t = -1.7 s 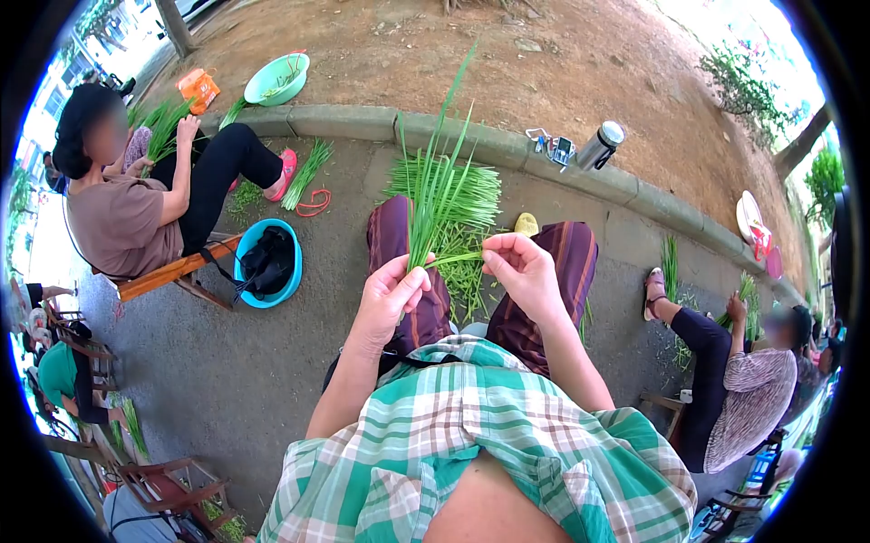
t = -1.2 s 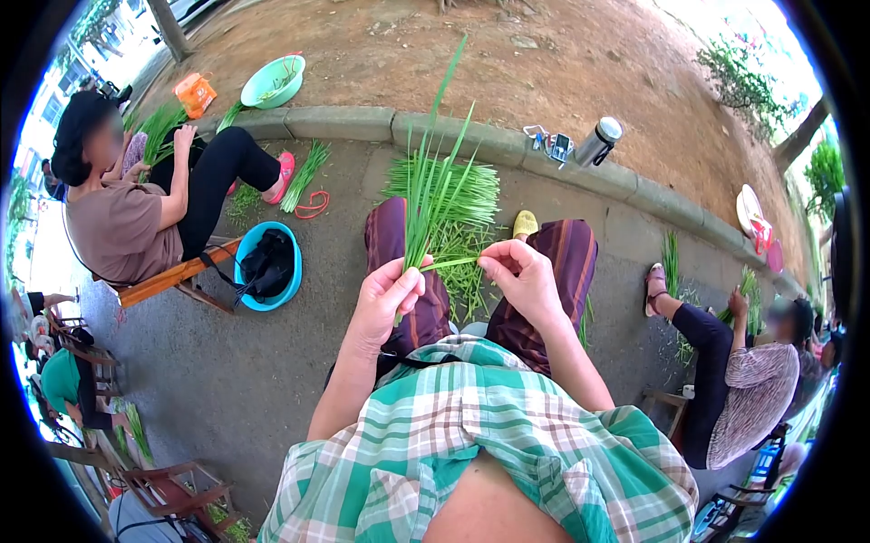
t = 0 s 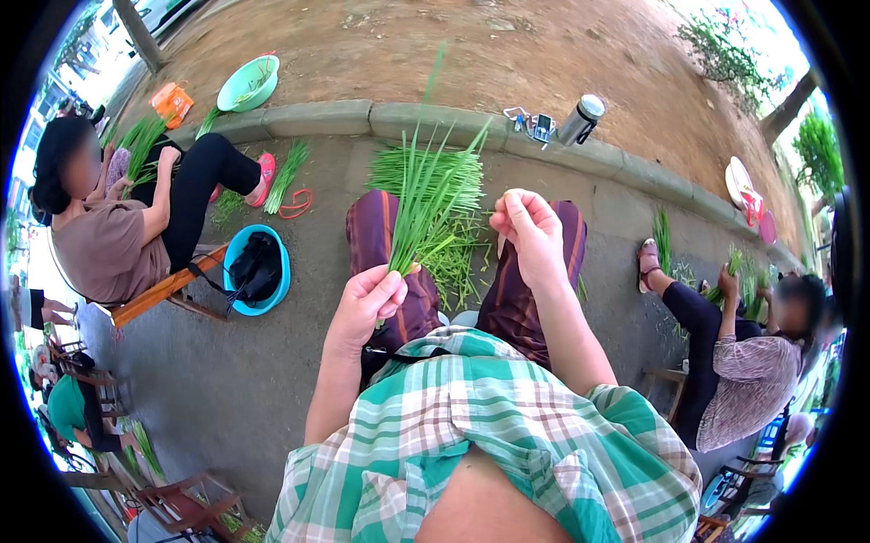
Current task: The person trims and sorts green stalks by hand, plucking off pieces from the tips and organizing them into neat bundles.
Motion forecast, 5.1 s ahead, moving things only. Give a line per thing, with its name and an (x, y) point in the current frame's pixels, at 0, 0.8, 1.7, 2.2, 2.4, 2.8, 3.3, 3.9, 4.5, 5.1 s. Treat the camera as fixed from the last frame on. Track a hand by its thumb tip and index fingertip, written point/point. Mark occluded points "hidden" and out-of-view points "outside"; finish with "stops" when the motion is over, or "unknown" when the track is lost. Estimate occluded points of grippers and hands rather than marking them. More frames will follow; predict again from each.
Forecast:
bunch of green stalks: (421, 214) (450, 205) (426, 219) (424, 203) (391, 204) (384, 197) (434, 212) (457, 216) (435, 208) (422, 212)
left hand: (396, 273)/(415, 269) (408, 270)/(421, 265) (389, 268)/(396, 253) (384, 261)/(398, 254) (365, 256)/(386, 251) (379, 259)/(394, 250) (408, 266)/(423, 268) (427, 266)/(426, 247) (390, 258)/(391, 245) (384, 264)/(391, 255)
right hand: (511, 197)/(506, 197) (553, 151)/(541, 141) (527, 174)/(523, 174) (573, 143)/(563, 144) (550, 157)/(536, 155) (474, 226)/(468, 216) (442, 203)/(417, 192) (480, 184)/(456, 172) (500, 169)/(481, 169) (500, 176)/(490, 169)

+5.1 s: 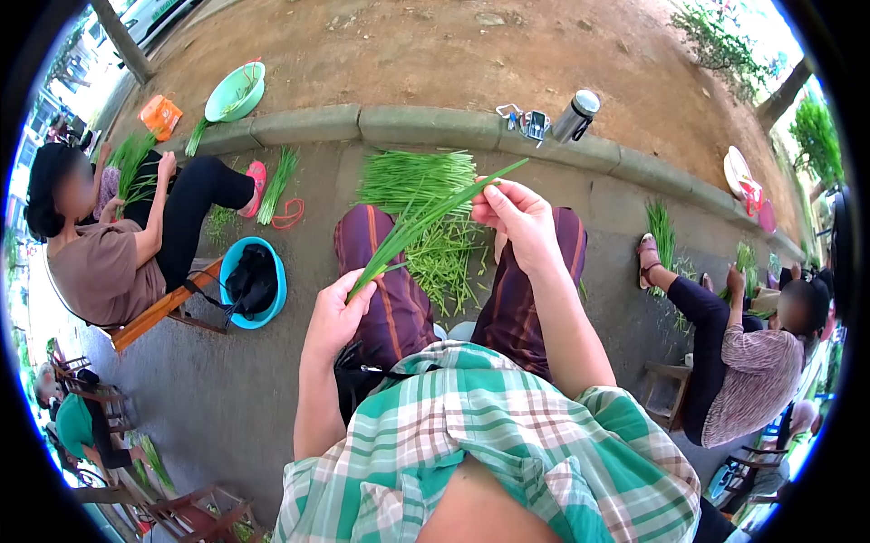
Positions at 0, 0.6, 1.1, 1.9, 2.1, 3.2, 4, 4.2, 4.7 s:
bunch of green stalks: (411, 231) (380, 246) (389, 251) (377, 232) (380, 223) (405, 251) (390, 247) (384, 247) (362, 224)
left hand: (374, 286)/(381, 276) (353, 286)/(356, 273) (361, 291)/(364, 277) (344, 273)/(342, 252) (341, 272)/(337, 247) (348, 285)/(356, 255) (355, 278)/(354, 257) (360, 279)/(358, 260) (347, 270)/(349, 253)
right hand: (492, 189)/(481, 182) (486, 219)/(485, 214) (491, 209)/(488, 206) (551, 177)/(543, 170) (503, 203)/(493, 202) (476, 203)/(461, 191) (464, 215)/(466, 209) (463, 212)/(467, 209) (511, 177)/(507, 177)

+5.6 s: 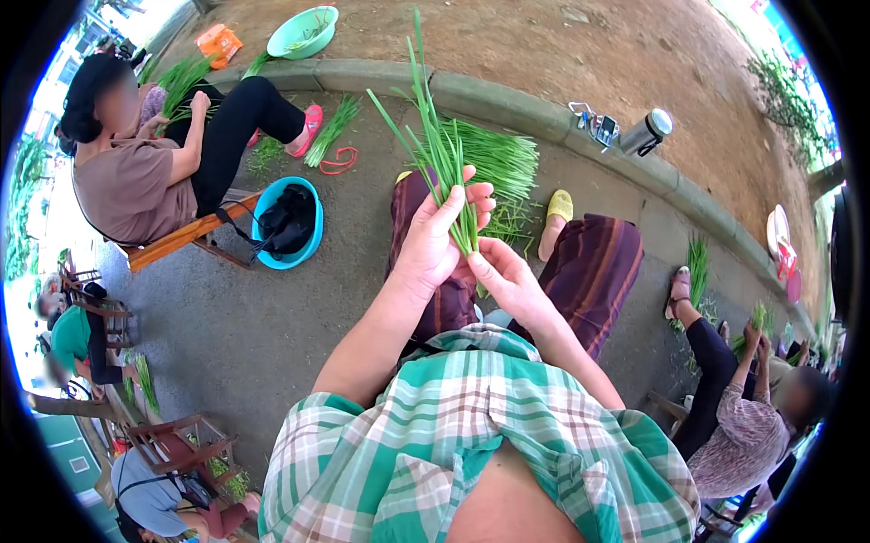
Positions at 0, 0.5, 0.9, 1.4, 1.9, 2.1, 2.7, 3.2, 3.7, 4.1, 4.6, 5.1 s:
bunch of green stalks: (446, 170) (472, 173) (487, 181) (491, 174) (497, 182) (495, 182) (520, 190) (529, 195) (528, 192) (530, 199) (518, 190) (513, 186)
left hand: (455, 190)/(468, 171) (479, 205)/(484, 178) (494, 224)/(507, 202) (488, 219)/(498, 198) (502, 243)/(509, 222) (491, 228)/(503, 221) (488, 226)/(506, 240) (490, 221)/(510, 235) (501, 231)/(511, 218) (506, 238)/(504, 213) (496, 231)/(492, 205) (476, 228)/(482, 199)
right hand: (477, 250)/(462, 246) (496, 245)/(481, 253) (509, 243)/(485, 253) (495, 256)/(495, 250) (522, 224)/(506, 212) (522, 218)/(504, 205) (522, 206)/(500, 194) (527, 206)/(502, 202) (535, 208)/(515, 203) (552, 212)/(545, 209) (544, 214)/(538, 210) (525, 241)/(523, 236)

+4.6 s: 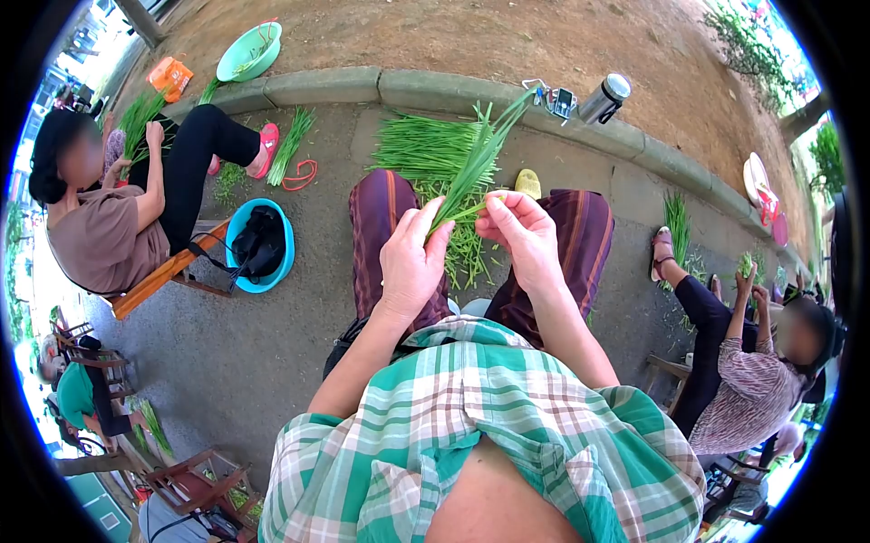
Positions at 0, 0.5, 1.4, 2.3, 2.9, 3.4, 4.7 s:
bunch of green stalks: (466, 181) (460, 178) (459, 173) (472, 205) (649, 213) (586, 247) hidden
left hand: (450, 226)/(442, 201) (429, 226)/(428, 197) (438, 219)/(434, 201) (452, 166)/(481, 209) (457, 172)/(454, 164) (492, 169)/(488, 165) (506, 173)/(506, 159)
right hand: (497, 201)/(490, 197) (482, 231)/(480, 226) (486, 217)/(485, 216) (487, 220)/(475, 189) (646, 224)/(654, 230) (589, 257)/(594, 266) (483, 163)/(483, 166)

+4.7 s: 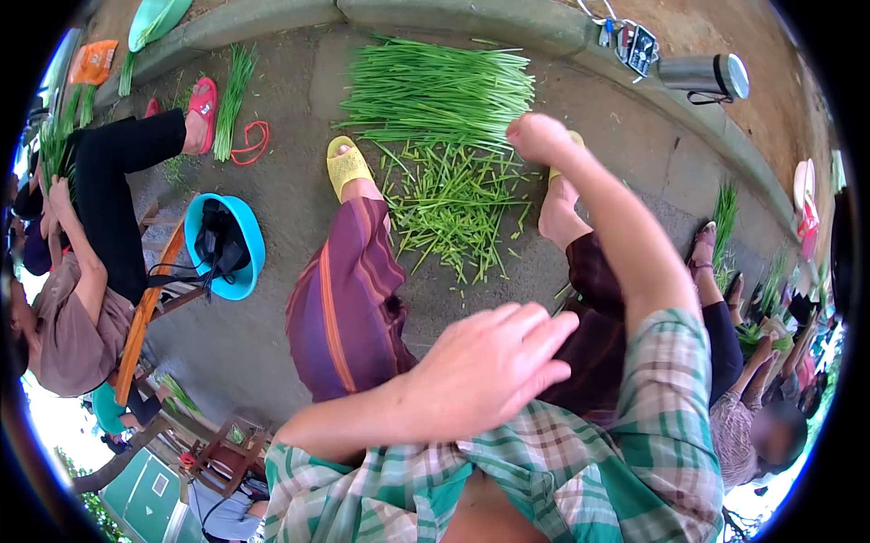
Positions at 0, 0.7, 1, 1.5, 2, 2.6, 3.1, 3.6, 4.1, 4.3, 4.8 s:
bunch of green stalks: hidden hidden hidden hidden hidden hidden hidden (457, 79) (457, 119) stops
left hand: (561, 373)/(572, 317) (529, 368)/(548, 292) (534, 360)/(552, 280) (531, 350)/(543, 274) (527, 348)/(541, 270) (521, 350)/(531, 270) (517, 345)/(527, 273) (505, 332)/(511, 270) (502, 330)/(508, 268) stops
right hand: (513, 140)/(512, 139) (491, 150)/(498, 128) (493, 148)/(497, 134) (495, 146)/(492, 139) (490, 141)/(492, 134) (492, 105)/(498, 97) (502, 113)/(497, 107) (481, 112)/(488, 111) (487, 146)/(493, 134) (490, 148)/(496, 138) (493, 140)/(500, 132)

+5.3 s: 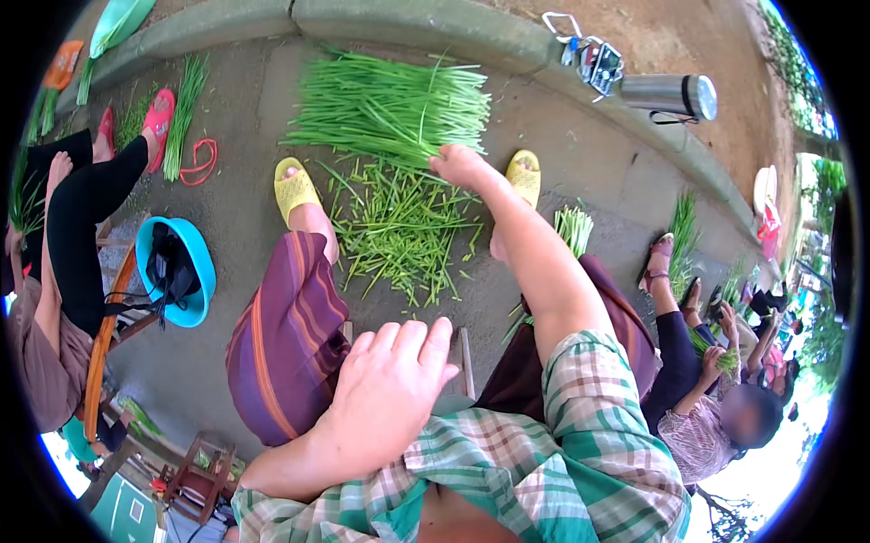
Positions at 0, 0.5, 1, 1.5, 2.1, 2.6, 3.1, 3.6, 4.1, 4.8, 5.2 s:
bunch of green stalks: (401, 136) (397, 102) (348, 271) (413, 477) (377, 529) outside outside outside outside outside (358, 536)
left hand: (446, 374)/(442, 326) (465, 355)/(455, 320) (368, 305)/(433, 292) (456, 499)/(481, 468) outside/(451, 528) outside outside outside outside outside/(327, 538) (305, 536)/(301, 520)
right hand: (428, 160)/(441, 160) (425, 122)/(422, 143) (443, 345)/(420, 350) (489, 477)/(467, 455) (439, 505)/(449, 486) (408, 509)/(419, 494) outside outside outside (522, 522)/(524, 508) (592, 515)/(587, 504)

